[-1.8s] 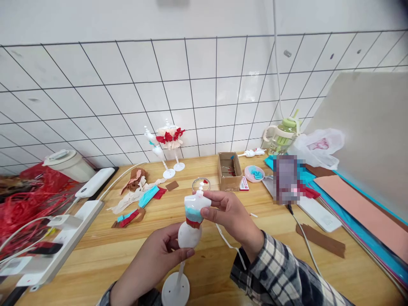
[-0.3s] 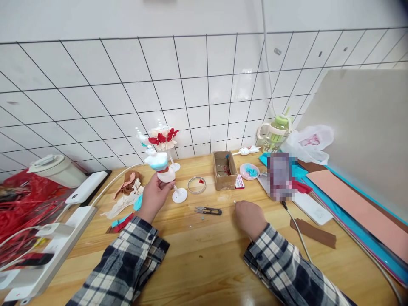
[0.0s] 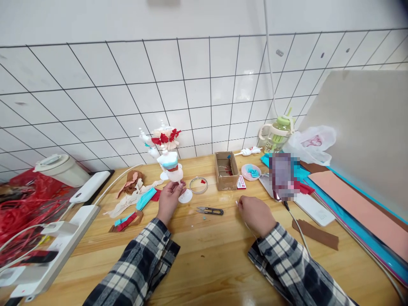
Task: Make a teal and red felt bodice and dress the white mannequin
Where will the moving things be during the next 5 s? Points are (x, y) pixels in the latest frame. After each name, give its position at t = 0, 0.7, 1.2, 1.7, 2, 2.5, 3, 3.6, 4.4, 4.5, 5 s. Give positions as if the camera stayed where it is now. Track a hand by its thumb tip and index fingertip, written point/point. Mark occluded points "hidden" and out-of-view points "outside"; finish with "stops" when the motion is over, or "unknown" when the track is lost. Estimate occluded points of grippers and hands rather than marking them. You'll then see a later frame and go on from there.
thin white strip: hidden (249, 228) (234, 207) (234, 215) (236, 214) (220, 203) (224, 200) (231, 203) (239, 207) stops
small brown felt strip: (133, 222) (133, 222) (133, 222) (133, 222) (133, 222) (133, 222) (133, 222) (133, 222) (134, 217) (134, 217) (141, 213)
left hand: (184, 184)/(184, 182) (172, 199)/(167, 191) (199, 231)/(201, 221) (224, 224)/(224, 212) (222, 222)/(226, 211) (220, 225)/(226, 211) (209, 218)/(215, 204) (196, 218)/(201, 210) unknown
right hand: (241, 203)/(243, 207) (242, 222)/(246, 232) (231, 213)/(229, 201) (227, 216)/(232, 206) (241, 203)/(240, 203) (228, 210)/(227, 202) (233, 198)/(230, 197) (243, 205)/(238, 200) (214, 215)/(209, 209) (214, 214)/(210, 208) (216, 210)/(213, 206)

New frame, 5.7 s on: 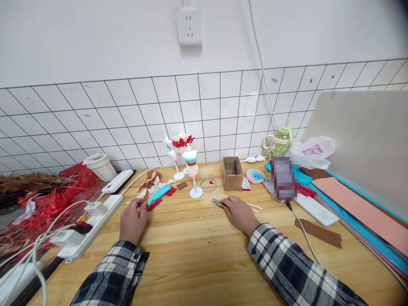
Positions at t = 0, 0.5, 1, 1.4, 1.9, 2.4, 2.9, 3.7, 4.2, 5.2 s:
black thread snips: (218, 203) (220, 203) (220, 203) (220, 203) (220, 203) (220, 203) (220, 203) (218, 209) (212, 222) (209, 225)
small brown felt strip: (143, 203) (199, 209) (210, 217) (208, 221) (209, 225) (210, 223) (210, 217) (196, 212) (196, 209) (205, 217)
left hand: (148, 202)/(147, 203) (203, 215)/(203, 218) (207, 227)/(209, 230) (210, 234)/(210, 218) (210, 238)/(210, 225) (207, 231)/(210, 237) (207, 226)/(206, 234) (196, 216)/(198, 218) (197, 216)/(196, 211) (204, 222)/(201, 211)
right hand: (225, 205)/(221, 203) (206, 217)/(199, 216) (212, 212)/(214, 213) (208, 219)/(211, 219) (208, 220)/(211, 222) (211, 215)/(214, 217) (217, 208)/(220, 212) (227, 211)/(224, 210) (214, 217)/(214, 231) (211, 219)/(217, 237)

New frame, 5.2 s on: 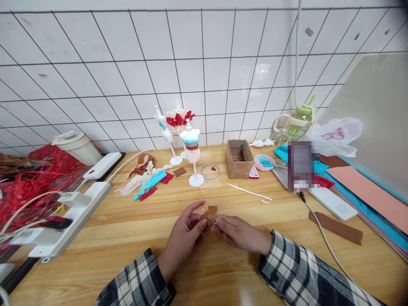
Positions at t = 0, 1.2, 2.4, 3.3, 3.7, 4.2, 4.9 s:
black thread snips: (214, 222) (215, 224) (220, 229) (217, 219) (228, 199) (239, 202) (239, 202)
small brown felt strip: (208, 213) (209, 220) (210, 223) (208, 218) (202, 215) (162, 186) (157, 185)
short brown felt offcut: hidden hidden hidden hidden (193, 239) (176, 219) (156, 196)
left hand: (208, 218)/(203, 203) (212, 224)/(210, 222) (215, 226)/(214, 229) (209, 219)/(209, 221) (201, 218)/(201, 216) (161, 191)/(161, 189) (157, 186)/(158, 184)
right hand: (217, 217)/(223, 235) (215, 219)/(220, 233) (216, 218)/(219, 235) (219, 213)/(221, 228) (229, 204)/(227, 200) (208, 214)/(203, 209) (212, 197)/(209, 201)

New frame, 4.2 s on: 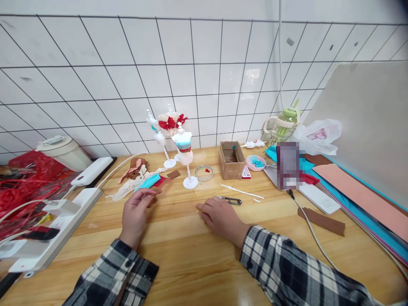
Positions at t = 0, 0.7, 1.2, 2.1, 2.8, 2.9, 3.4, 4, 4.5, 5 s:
small brown felt strip: (155, 190) (150, 190) (161, 190) (164, 192) (177, 199) (179, 202) (192, 221) (199, 214) (201, 219) (199, 220)
short brown felt offcut: (170, 222) (151, 200) stops
left hand: (154, 196)/(154, 193) (149, 190)/(151, 188) (161, 192)/(163, 190) (163, 193)/(164, 191) (174, 199)/(177, 194) (175, 200)/(178, 194) (189, 218)/(185, 218) (191, 217)/(191, 209) (192, 219)/(195, 219) (192, 220)/(195, 222)
right hand: (202, 216)/(198, 211) (206, 200)/(203, 203) (197, 211)/(198, 213) (206, 197)/(204, 200) (238, 156)/(233, 145) (235, 155)/(229, 150) (208, 205)/(203, 185) (206, 218)/(201, 209) (208, 216)/(204, 209) (208, 218)/(205, 217)

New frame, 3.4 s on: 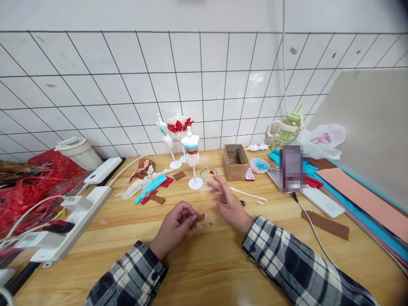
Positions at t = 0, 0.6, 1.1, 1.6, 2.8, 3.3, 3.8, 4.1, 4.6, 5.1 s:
small brown felt strip: (199, 218) (204, 213) (206, 217) (204, 219) (207, 219) (208, 218) (210, 219) (211, 218) (216, 219) (217, 227)
left hand: (196, 215)/(192, 216) (197, 215)/(197, 207) (198, 218)/(200, 218) (198, 218)/(201, 220) (198, 224)/(203, 227) (194, 223)/(203, 224) (195, 223)/(205, 223) (196, 222)/(205, 223) (198, 220)/(208, 220) (199, 222)/(212, 221)
right hand: (213, 204)/(209, 185) (211, 216)/(207, 208) (213, 215)/(209, 208) (213, 217)/(210, 216) (216, 218)/(212, 218) (218, 216)/(215, 218) (223, 220)/(218, 220) (227, 220)/(221, 221) (222, 211)/(216, 203) (212, 221)/(208, 223)

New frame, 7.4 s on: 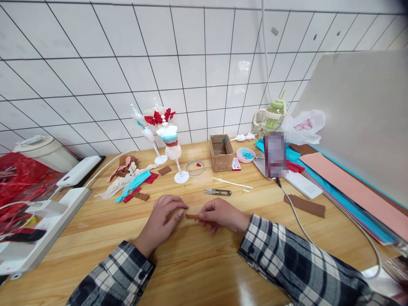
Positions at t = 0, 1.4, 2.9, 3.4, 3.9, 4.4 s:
white mannequin with teal and red bodice: (171, 144) (171, 144) (184, 188) (184, 188) (187, 187) (173, 194)
small brown felt strip: (193, 217) (194, 222) (193, 192) (181, 180) (184, 181) (181, 174)
left hand: (184, 211)/(189, 211) (189, 222)/(189, 227) (187, 189)/(192, 176) (184, 197)/(186, 165) (182, 182)/(192, 190) (161, 177)/(182, 174)
right hand: (198, 218)/(200, 224) (197, 223)/(192, 211) (198, 188)/(196, 189) (193, 176)/(192, 165) (189, 177)/(191, 168) (196, 167)/(201, 171)

